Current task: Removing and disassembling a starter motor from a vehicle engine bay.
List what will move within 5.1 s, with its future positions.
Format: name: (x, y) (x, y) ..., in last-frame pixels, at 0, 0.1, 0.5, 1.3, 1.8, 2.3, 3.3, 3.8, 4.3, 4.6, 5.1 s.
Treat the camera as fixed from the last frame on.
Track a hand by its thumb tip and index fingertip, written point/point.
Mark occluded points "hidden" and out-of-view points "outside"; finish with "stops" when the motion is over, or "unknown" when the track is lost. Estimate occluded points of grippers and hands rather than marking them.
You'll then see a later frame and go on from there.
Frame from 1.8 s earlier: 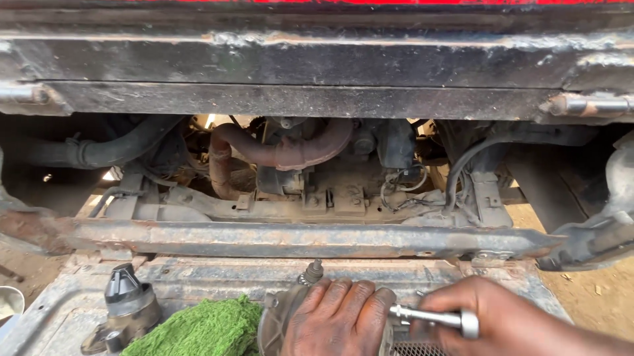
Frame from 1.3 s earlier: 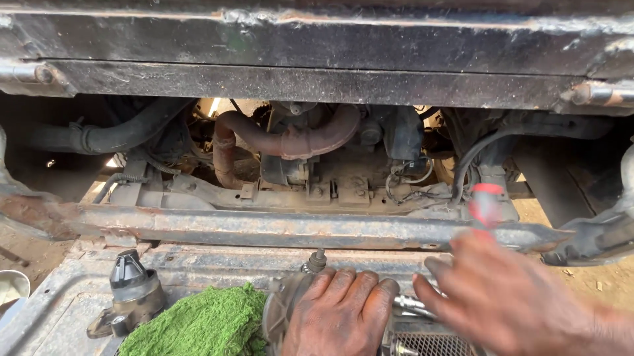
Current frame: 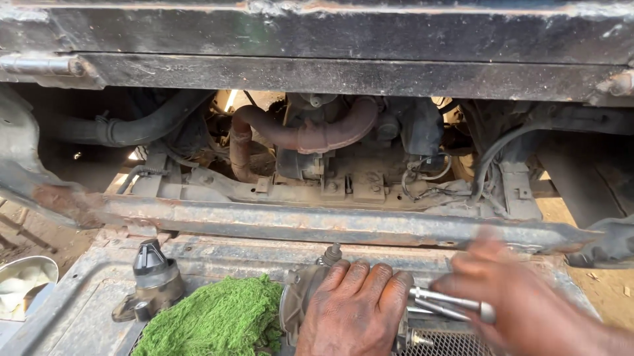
ratchet wrench with red and grey handle: (483, 292) (500, 228) (493, 230) (491, 231) (482, 220) (477, 214) (475, 320) (460, 289) (473, 222) (470, 318) (458, 216)
left hand: (401, 307)/(400, 275) (401, 309)/(399, 278) (398, 312)/(395, 275) (395, 308)/(396, 274) (393, 313)/(392, 272) (381, 324)/(391, 273) (374, 313)/(386, 270) (372, 315)/(387, 268) (372, 312)/(385, 268) (371, 313)/(385, 268) (365, 317)/(378, 269)
right hand: (466, 310)/(438, 286) (464, 300)/(439, 281) (460, 290)/(436, 279) (451, 293)/(438, 271) (451, 288)/(430, 270) (447, 290)/(429, 269) (433, 290)/(411, 275) (432, 287)/(421, 277) (437, 276)/(424, 258) (431, 302)/(420, 289) (435, 275)/(412, 255)

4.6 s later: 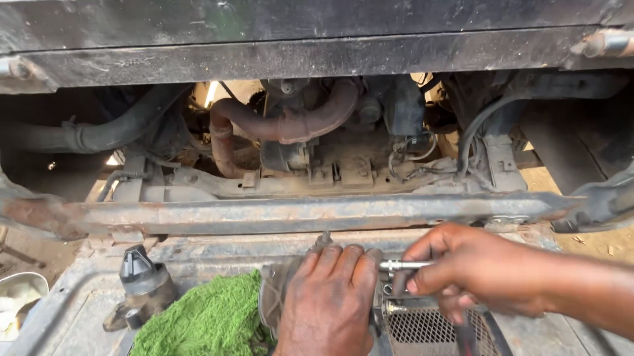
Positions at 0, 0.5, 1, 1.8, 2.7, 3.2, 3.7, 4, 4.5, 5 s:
starter motor body: (319, 295) (320, 296) (361, 278) (374, 288) (372, 285) (372, 283) stops
ratchet wrench with red and grey handle: (456, 297) (440, 195) (410, 226) (413, 231) (394, 248) (398, 243) (392, 245) (393, 246) (406, 240) (405, 281)
left hand: (358, 302)/(368, 256) (353, 307)/(362, 257) (376, 317)/(329, 192) (384, 335)/(349, 209) (379, 334)/(347, 208) (381, 335)/(348, 208) (379, 333)/(349, 208) (380, 333)/(347, 208) (380, 332)/(344, 207) (379, 326)/(344, 209)
right hand: (416, 285)/(406, 273) (418, 258)/(394, 240) (383, 246)/(383, 238) (385, 251)/(391, 248) (374, 256)/(388, 253) (378, 258)/(385, 250) (368, 257)/(373, 245) (370, 258)/(376, 244) (390, 243)/(380, 231) (373, 243)/(370, 236)

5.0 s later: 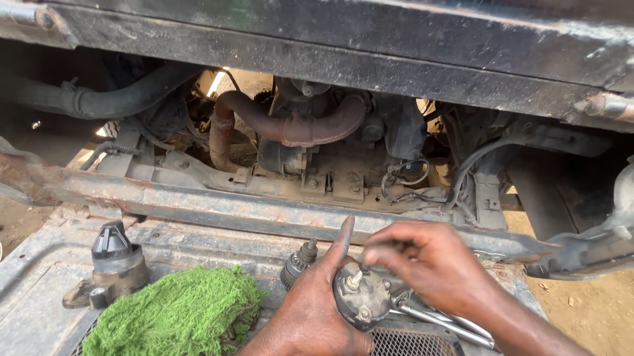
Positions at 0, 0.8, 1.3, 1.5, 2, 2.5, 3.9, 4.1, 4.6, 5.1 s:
starter motor body: (362, 294) (365, 298) (363, 296) (365, 294) (363, 294) (365, 296) (369, 332) (370, 334) (377, 324) (380, 316)
ratchet wrench with red and grey handle: (401, 297) (401, 297) (401, 297) (405, 299) (474, 264) (419, 287) (484, 290) (498, 292) outside (419, 353)
left hand: (365, 342)/(344, 220) (368, 346)/(347, 223) (364, 348)/(349, 224) (370, 349)/(360, 241) (372, 342)/(369, 286) (375, 346)/(367, 293) outside/(384, 325) outside/(390, 324) outside/(383, 315) outside/(389, 288)
right hand: (368, 259)/(365, 251) (369, 278)/(362, 270) (379, 267)/(364, 250) (390, 310)/(382, 281) (444, 276)/(432, 247) (412, 305)/(417, 288) (493, 352)/(472, 339) (507, 343)/(491, 335) outside/(445, 345) outside/(418, 324)

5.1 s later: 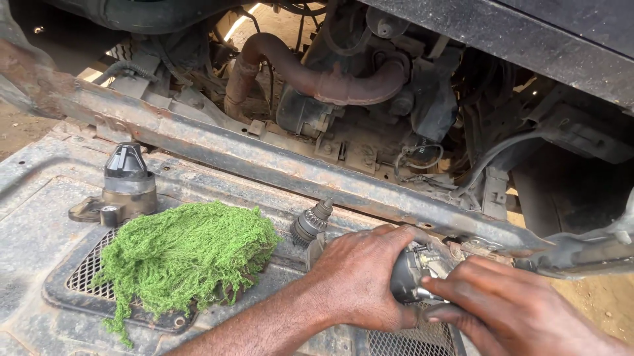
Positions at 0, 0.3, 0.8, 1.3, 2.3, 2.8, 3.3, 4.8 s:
starter motor body: (401, 273) (398, 272) (395, 264) (393, 256) (362, 255) (365, 255) (368, 254) (372, 258)
ratchet wrench with red and grey handle: (451, 305) (444, 298) (436, 280) (482, 259) (439, 198) (443, 211) (443, 203) (447, 210)
starter motor end plate: (316, 254) (317, 254) (320, 247) (324, 242) hidden hidden hidden hidden
left hand: (404, 320)/(413, 249) (418, 321)/(429, 242) (443, 314)/(422, 252) (432, 280)/(415, 267) (400, 237)/(400, 228) (412, 252)/(395, 236) (422, 252)/(395, 229) (420, 258)/(408, 243)
right hand: (451, 325)/(431, 288) (457, 319)/(425, 291) (444, 305)/(440, 282) (457, 284)/(447, 268) (431, 224)/(418, 181) (441, 233)/(425, 190) (432, 224)/(420, 180) (442, 235)/(424, 189)

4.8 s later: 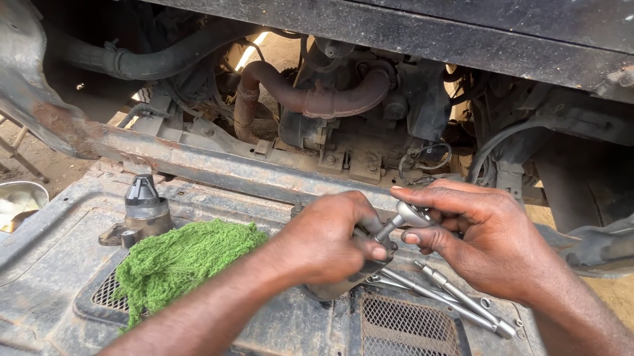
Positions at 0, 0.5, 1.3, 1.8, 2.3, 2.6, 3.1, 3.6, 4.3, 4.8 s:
starter motor body: (349, 267) (346, 264) (348, 257) (350, 251) (353, 249) (349, 253) (345, 254) (341, 251) (344, 251) (357, 241)
ratchet wrench with red and grey handle: (416, 217) (411, 219) (407, 223) (403, 224) (398, 220) (395, 219) (380, 214) (428, 244) (450, 295) (450, 295)
left hand: (393, 265)/(386, 251) (398, 261)/(376, 247) (387, 263)/(374, 252) (394, 266)/(372, 252) (390, 265)/(361, 240) (385, 262)/(369, 249) (374, 258)/(357, 241) (352, 249)/(350, 240) (363, 245)/(359, 235) (377, 245)/(364, 227)
right hand: (415, 241)/(393, 197) (412, 248)/(390, 202) (412, 247)/(390, 202) (409, 248)/(387, 202) (403, 248)/(379, 202) (402, 244)/(378, 201) (385, 238)/(367, 198) (417, 252)/(415, 235) (370, 280)/(371, 185) (349, 269)/(356, 182)

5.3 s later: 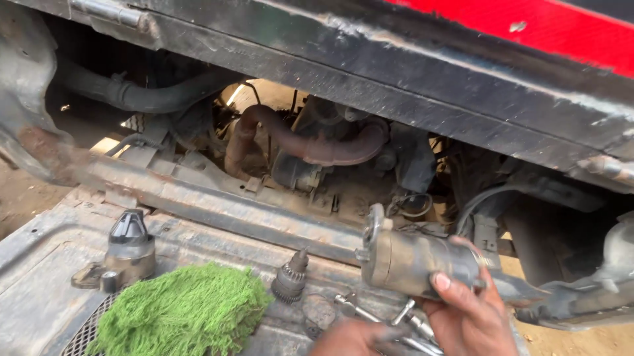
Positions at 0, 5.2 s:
starter motor body: (424, 265) (381, 332)
starter motor end plate: (372, 243) (391, 271)
right hand: (441, 279)/(448, 237) (424, 291)/(410, 239)

